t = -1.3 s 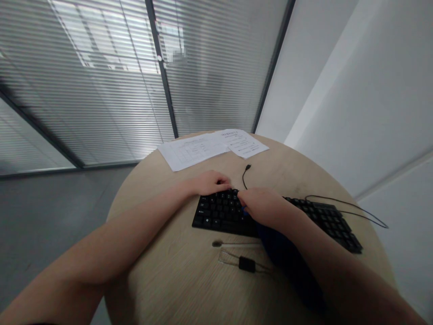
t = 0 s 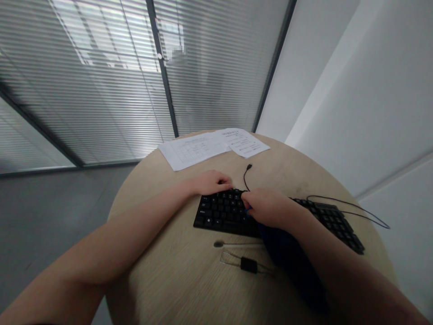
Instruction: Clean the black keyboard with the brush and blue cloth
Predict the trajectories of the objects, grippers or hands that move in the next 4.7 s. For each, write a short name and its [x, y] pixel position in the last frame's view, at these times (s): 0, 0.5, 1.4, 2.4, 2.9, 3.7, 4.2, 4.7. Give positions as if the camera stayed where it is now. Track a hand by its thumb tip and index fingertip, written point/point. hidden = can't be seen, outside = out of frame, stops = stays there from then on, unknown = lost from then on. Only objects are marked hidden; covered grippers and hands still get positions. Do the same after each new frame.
right hand: [250, 207]/[248, 208] [260, 209]/[258, 210] [258, 214]/[255, 212] stops

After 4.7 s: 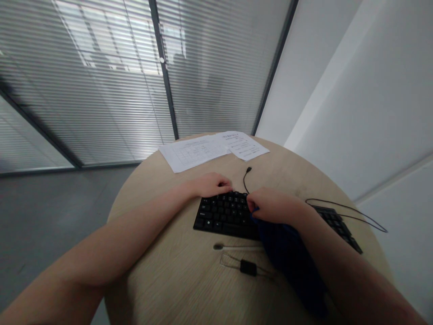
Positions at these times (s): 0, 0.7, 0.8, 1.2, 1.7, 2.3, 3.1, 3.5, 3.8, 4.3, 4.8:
blue cloth: [290, 255] [288, 256] [289, 256] [289, 257] [300, 253] [296, 262] [289, 257] [290, 258] [295, 262] [299, 262] [299, 265]
right hand: [258, 213]/[253, 214] [257, 211]/[254, 212] [257, 210]/[254, 211] [258, 210]/[254, 212] [282, 213]/[279, 212] [266, 212]/[262, 212] [266, 219]/[261, 222] stops

